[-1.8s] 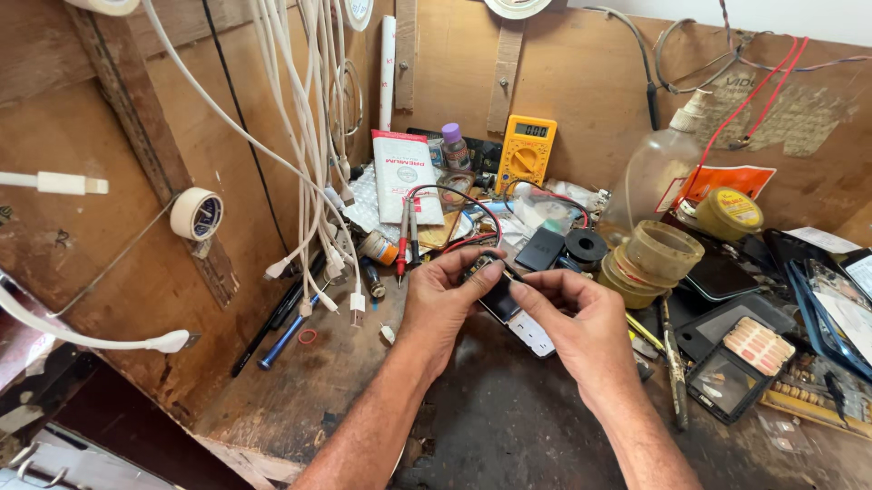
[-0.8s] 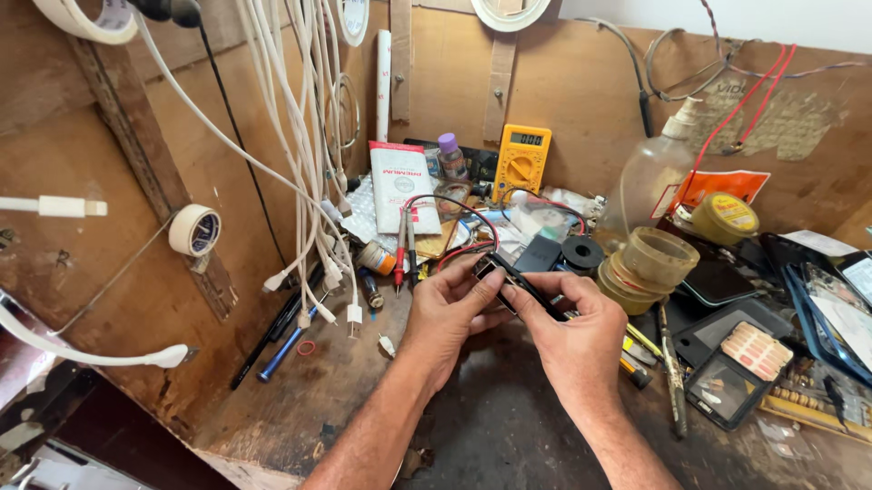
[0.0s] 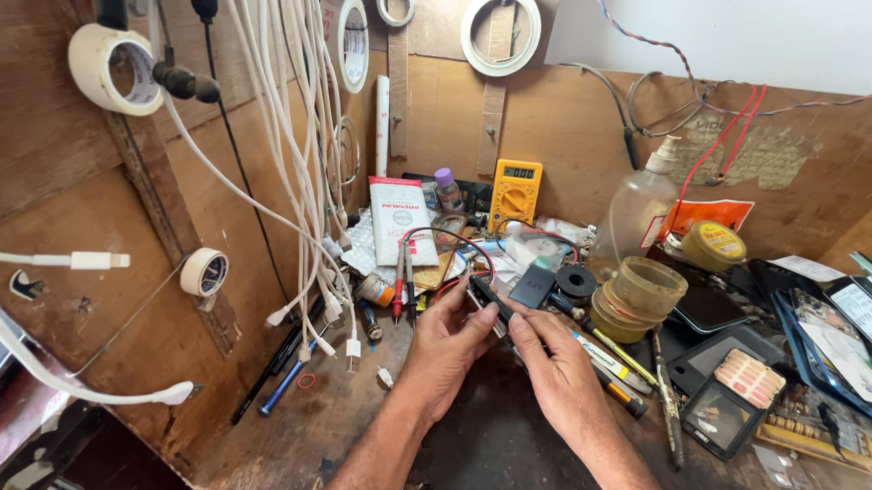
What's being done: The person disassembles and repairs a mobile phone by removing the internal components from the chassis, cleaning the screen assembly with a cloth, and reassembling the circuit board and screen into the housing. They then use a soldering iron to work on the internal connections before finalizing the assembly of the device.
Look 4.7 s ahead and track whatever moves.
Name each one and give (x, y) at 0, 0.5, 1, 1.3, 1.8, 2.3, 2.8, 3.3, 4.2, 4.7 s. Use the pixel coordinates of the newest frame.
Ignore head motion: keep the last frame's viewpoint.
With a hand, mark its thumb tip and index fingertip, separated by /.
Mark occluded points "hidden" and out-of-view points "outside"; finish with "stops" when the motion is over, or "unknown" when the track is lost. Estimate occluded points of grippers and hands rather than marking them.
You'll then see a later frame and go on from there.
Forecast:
phone circuit board with screen: (493, 317) (497, 328) (499, 336) (493, 338) (489, 335) (490, 325) (488, 319) (485, 317) (482, 336) (484, 337)
left hand: (491, 309)/(488, 274) (489, 311)/(481, 271) (496, 315)/(476, 276) (497, 315)/(470, 277) (487, 311)/(468, 275) (477, 302)/(464, 271) (480, 303)/(470, 272) (480, 304)/(469, 270) (486, 304)/(462, 279) (484, 306)/(464, 279)
right hand: (517, 323)/(506, 300) (522, 321)/(508, 295) (525, 319)/(511, 297) (528, 321)/(510, 301) (505, 325)/(496, 295) (504, 328)/(498, 295) (500, 333)/(496, 297) (500, 332)/(496, 293) (516, 323)/(503, 293) (501, 331)/(495, 296)

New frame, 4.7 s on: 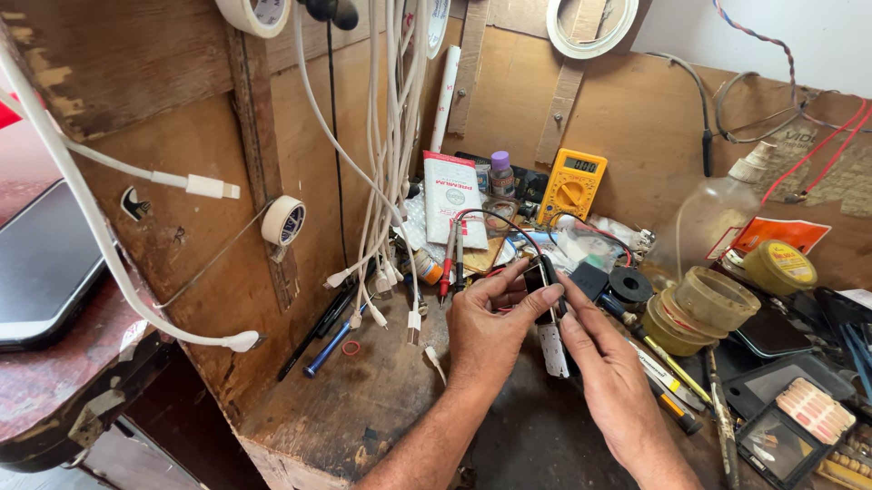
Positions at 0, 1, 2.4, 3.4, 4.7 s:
phone circuit board with screen: (546, 324) (497, 271) outside outside (562, 303)
black phone chassis frame: (561, 313) (579, 332) (580, 347) (580, 347) hidden
phone front cover with pinkish keypad: (794, 433) (794, 433) (795, 423) (800, 364) (532, 307)
left hand: (554, 292)/(530, 262) (523, 266)/(502, 244) (788, 424)/(757, 384) (803, 319)/(785, 311) (509, 270)/(535, 247)
right hand: (568, 320)/(561, 283) (574, 340)/(604, 295) (853, 413)/(848, 398) outside (544, 311)/(575, 285)

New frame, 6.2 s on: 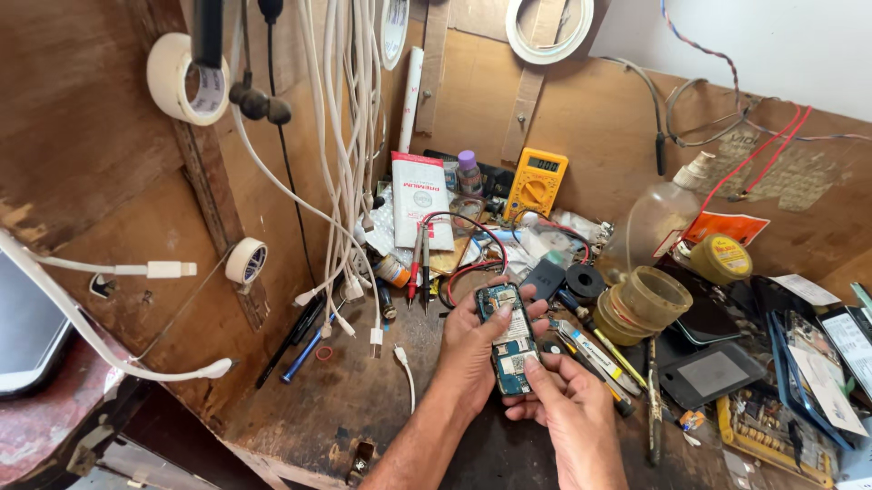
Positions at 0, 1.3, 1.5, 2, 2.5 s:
phone circuit board with screen: (508, 340) (474, 312) (494, 319) (519, 333) (514, 335)
black phone chassis frame: hidden (536, 358) (567, 333) (515, 327) (511, 329)
phone front cover with pinkish keypad: (490, 348) (465, 323) (482, 329) hidden hidden
left hand: (512, 307)/(508, 280) (472, 292)/(468, 269) (451, 278)/(485, 273) (455, 283)/(510, 286) (457, 285)/(514, 296)
right hand: (531, 362)/(519, 361) (523, 372)/(561, 348) (557, 363)/(603, 350) (512, 357)/(551, 339) (504, 362)/(540, 343)

